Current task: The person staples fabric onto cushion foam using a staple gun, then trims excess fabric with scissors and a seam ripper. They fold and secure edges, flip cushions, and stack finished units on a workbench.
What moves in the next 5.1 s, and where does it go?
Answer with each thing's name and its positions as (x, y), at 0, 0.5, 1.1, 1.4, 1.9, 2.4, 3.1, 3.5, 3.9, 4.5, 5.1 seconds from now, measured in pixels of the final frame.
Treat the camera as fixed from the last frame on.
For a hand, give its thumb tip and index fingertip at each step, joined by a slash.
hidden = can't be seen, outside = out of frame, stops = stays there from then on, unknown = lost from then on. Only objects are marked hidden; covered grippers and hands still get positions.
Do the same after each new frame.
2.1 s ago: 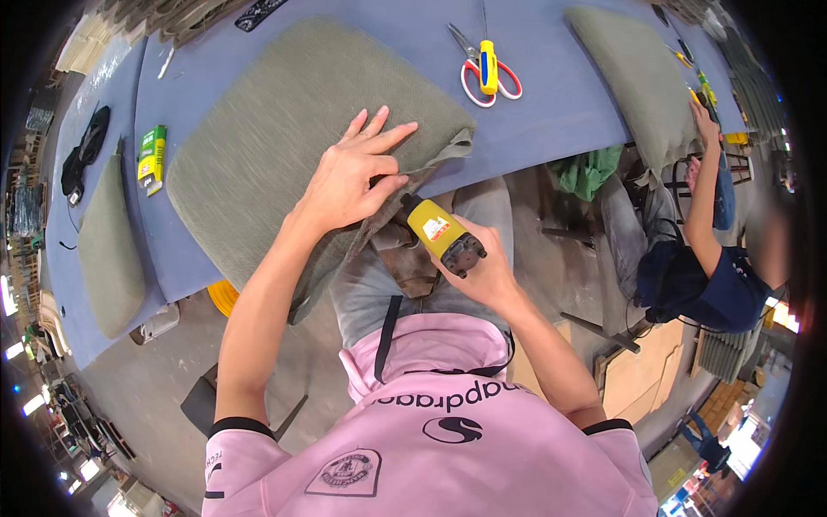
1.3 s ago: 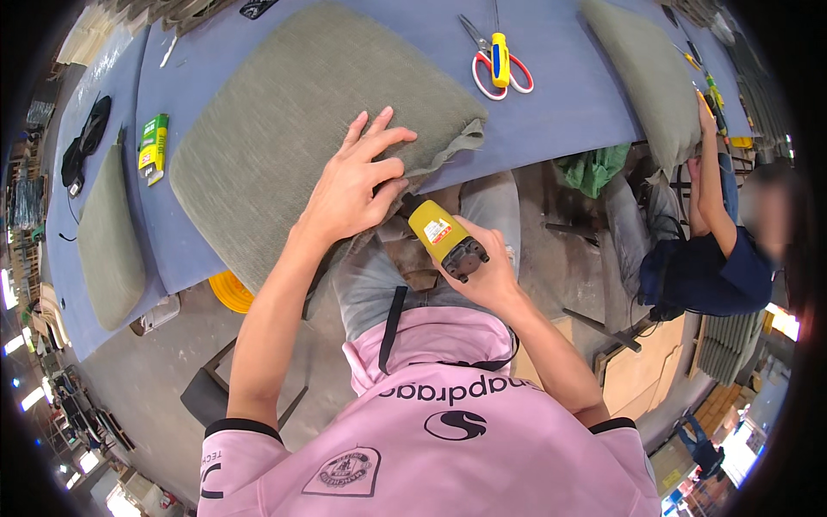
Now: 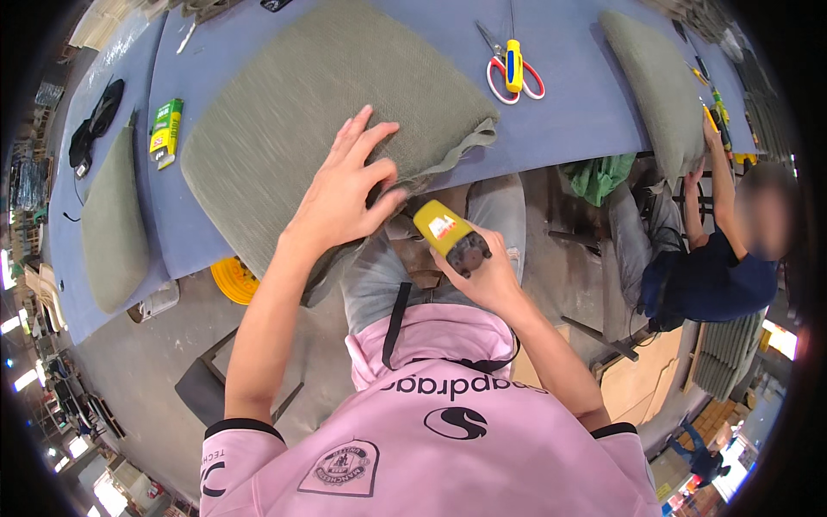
yellow pneumatic staple gun: (447, 234) (443, 245) (433, 245) (440, 245) (465, 242) (448, 238) (449, 237) (446, 246) (447, 244) (442, 255) (433, 260)
left hand: (394, 193)/(379, 186) (393, 196)/(378, 196) (384, 197)/(368, 197) (392, 200)/(377, 199) (407, 181)/(384, 180) (393, 185)/(378, 183) (390, 206)/(365, 203) (390, 206)/(362, 204) (388, 217)/(363, 214) (381, 218)/(348, 209) (377, 221)/(347, 215)
right hand: (432, 272)/(444, 225) (428, 268)/(435, 238) (423, 269)/(434, 237) (433, 263)/(442, 236) (454, 272)/(459, 228) (438, 264)/(442, 228) (440, 268)/(444, 233) (437, 271)/(441, 239) (437, 269)/(439, 236) (431, 276)/(431, 246) (424, 279)/(431, 249)

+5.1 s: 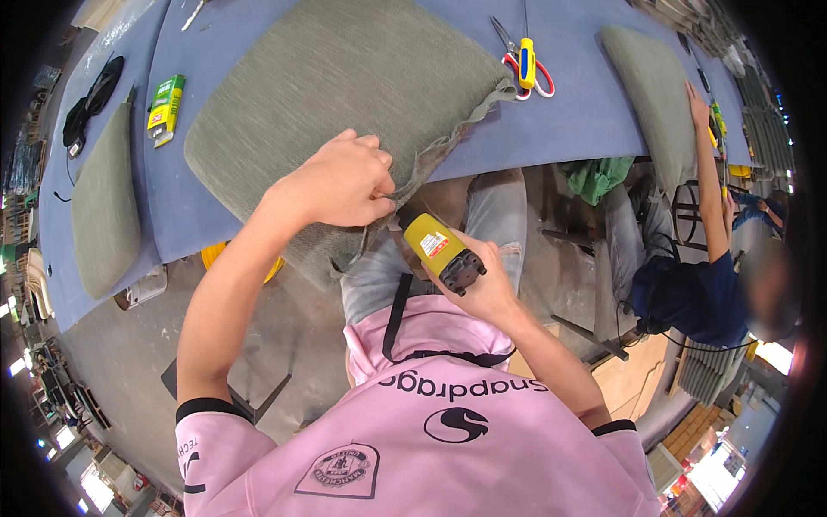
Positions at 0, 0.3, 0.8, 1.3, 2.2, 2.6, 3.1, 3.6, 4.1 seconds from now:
olive green upholstered seat cushion: (339, 103) (341, 108) (342, 102) (345, 110) (348, 110) (354, 96) (377, 97) stops
yellow pneumatic staple gun: (441, 251) (444, 252) (437, 254) (434, 259) (426, 262) (462, 256) (490, 241) (483, 232) (483, 243)
left hand: (388, 208)/(357, 200) (381, 210)/(357, 204) (385, 215)/(361, 209) (378, 221)/(349, 207) (386, 219)/(354, 212) (428, 180)/(400, 179) (426, 195)/(398, 187) (437, 188)/(412, 186) (423, 201)/(397, 191)
right hand: (431, 269)/(439, 239) (435, 279)/(435, 244) (433, 287)/(432, 249) (426, 288)/(428, 252) (418, 293)/(417, 253) (459, 285)/(458, 244) (490, 268)/(491, 224) (481, 257)/(485, 229) (482, 269)/(479, 236)

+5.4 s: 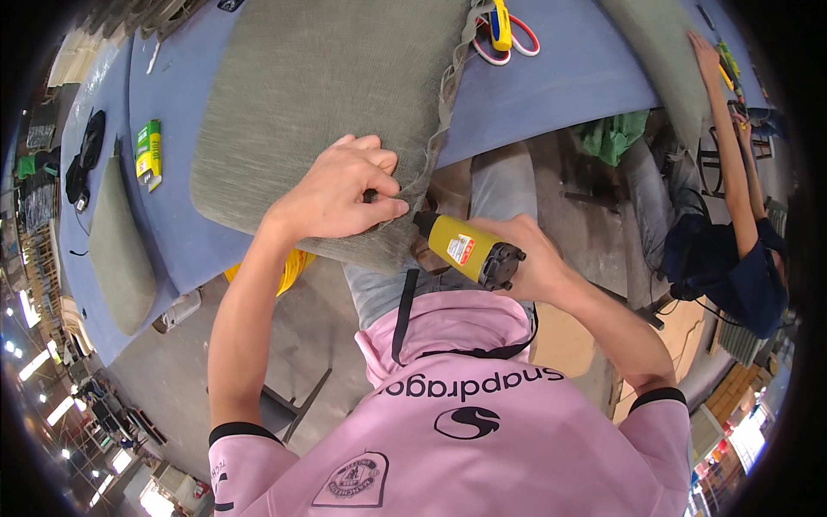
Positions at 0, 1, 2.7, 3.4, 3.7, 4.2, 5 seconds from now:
olive green upholstered seat cushion: (329, 101) (333, 99) (332, 98) (328, 98) (318, 112) (148, 345) (409, 202)
yellow pneumatic staple gun: (470, 251) (457, 256) (459, 276) (448, 259) (587, 144) (594, 67) (594, 67)
left hand: (398, 212)/(361, 203) (388, 228)/(354, 215) (386, 248)/(355, 246) (387, 243)/(367, 237) (365, 253)/(361, 217) (86, 473)/(57, 426) (314, 184)/(259, 158)
right hand: (475, 285)/(463, 233) (461, 295)/(449, 242) (462, 311)/(459, 264) (444, 290)/(451, 240) (561, 170)/(572, 133) (628, 157)/(638, 41) outside/(515, 2)

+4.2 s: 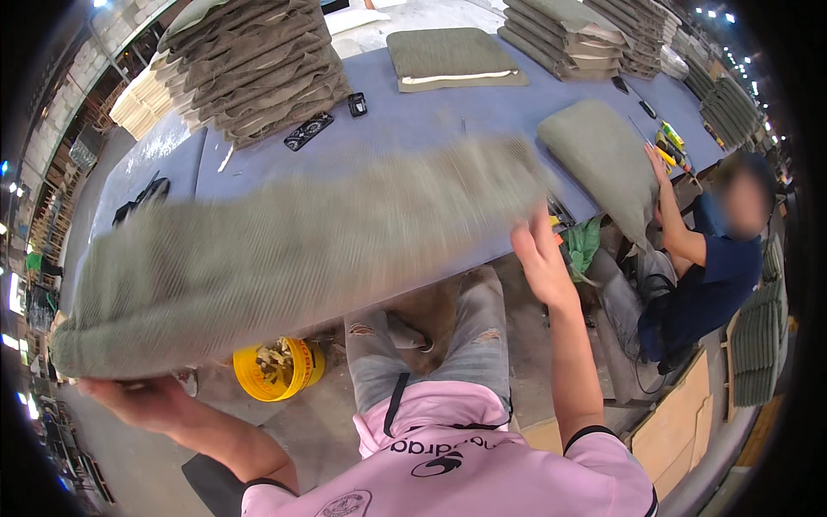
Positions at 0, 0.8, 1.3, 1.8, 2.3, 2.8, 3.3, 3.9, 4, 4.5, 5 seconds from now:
olive green upholstered seat cushion: (310, 252) (410, 300) (390, 302) (388, 300) (383, 300) (384, 300) (394, 305) (404, 313) stops
yellow and blue handled long pick tool: (475, 180) (481, 174) (341, 147) (320, 145) (310, 177) (304, 189) (318, 165) (350, 152) (349, 151) (313, 192) (346, 178)
left hand: (90, 360)/(86, 319) (348, 284)/(316, 256) (352, 286)/(319, 256) (353, 286)/(321, 255) (350, 287)/(318, 257) (349, 289)/(318, 260) (352, 288)/(320, 258) (315, 236)/(312, 233) (312, 235)/(312, 236) (306, 236)/(309, 242) (311, 235)/(316, 235)
right hand: (511, 235)/(528, 175) (468, 160)/(491, 165) (330, 118)/(329, 134) (299, 139)/(305, 144) (294, 171)/(302, 178) (288, 174)/(295, 185) (295, 171)/(303, 178) (332, 141)/(340, 153) (334, 140)/(340, 151) (294, 179)/(305, 188) (331, 174)/(335, 181)

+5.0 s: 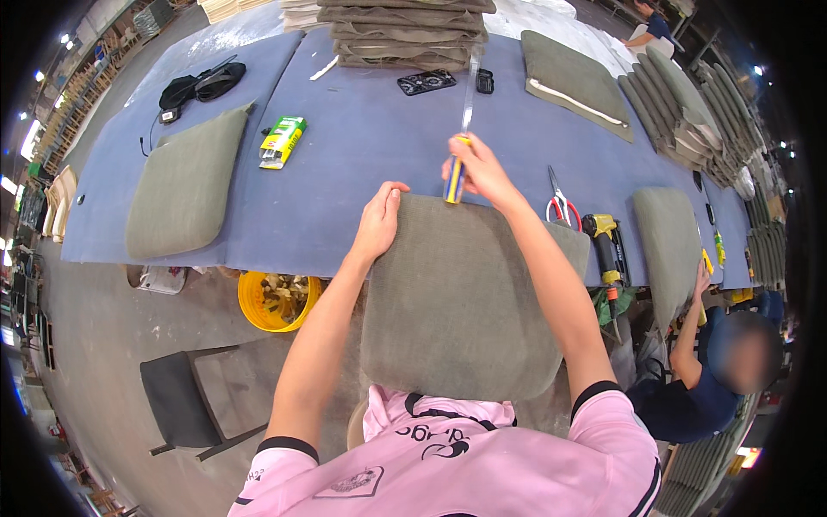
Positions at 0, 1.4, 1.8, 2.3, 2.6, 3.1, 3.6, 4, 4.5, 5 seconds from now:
olive green upholstered seat cushion: (463, 300) (481, 303) (483, 302) (480, 302) (481, 301) (483, 300) (480, 303) stops
yellow and blue handled long pick tool: (461, 150) (638, 184) (614, 161) (582, 183) (579, 190) (614, 177) (594, 188) (621, 167) (575, 195) (577, 205)
left hand: (400, 191)/(401, 191) (418, 214)/(407, 191) (411, 208)/(394, 192) (404, 206)/(385, 191) (405, 207)/(387, 192) (406, 205)/(390, 189) (405, 205)/(389, 191) (400, 206)/(382, 193) (403, 206)/(386, 191) (411, 204)/(395, 191)
right hand: (452, 139)/(449, 148) (638, 174)/(636, 172) (612, 149)/(607, 153) (581, 173)/(577, 178) (579, 178)/(577, 181) (620, 161)/(612, 164) (597, 176)/(598, 184) (622, 153)/(616, 159) (573, 183)/(573, 193) (584, 194)/(586, 198)

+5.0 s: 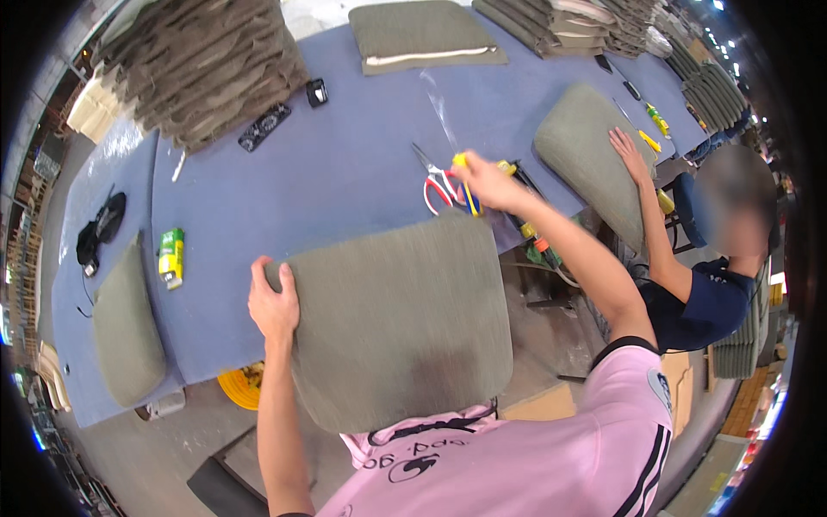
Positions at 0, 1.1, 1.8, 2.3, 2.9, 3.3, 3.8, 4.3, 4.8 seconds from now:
olive green upholstered seat cushion: (398, 326) (421, 325) (418, 327) (404, 329) (384, 331) (388, 333) (258, 207) hidden outside
yellow and blue handled long pick tool: (461, 165) (482, 118) stops
left hand: (283, 267)/(266, 261) (460, 223)/(449, 213) (455, 223)/(447, 215) (323, 266)/(296, 246) (280, 260)/(280, 252) (277, 262)/(276, 258) (139, 231)/(138, 225) unknown
right hand: (460, 153)/(468, 154) (470, 224)/(467, 206) (475, 223)/(471, 207) (487, 224)/(478, 206) (498, 269)/(503, 244) (499, 274)/(505, 253) (454, 126)/(462, 101) unknown

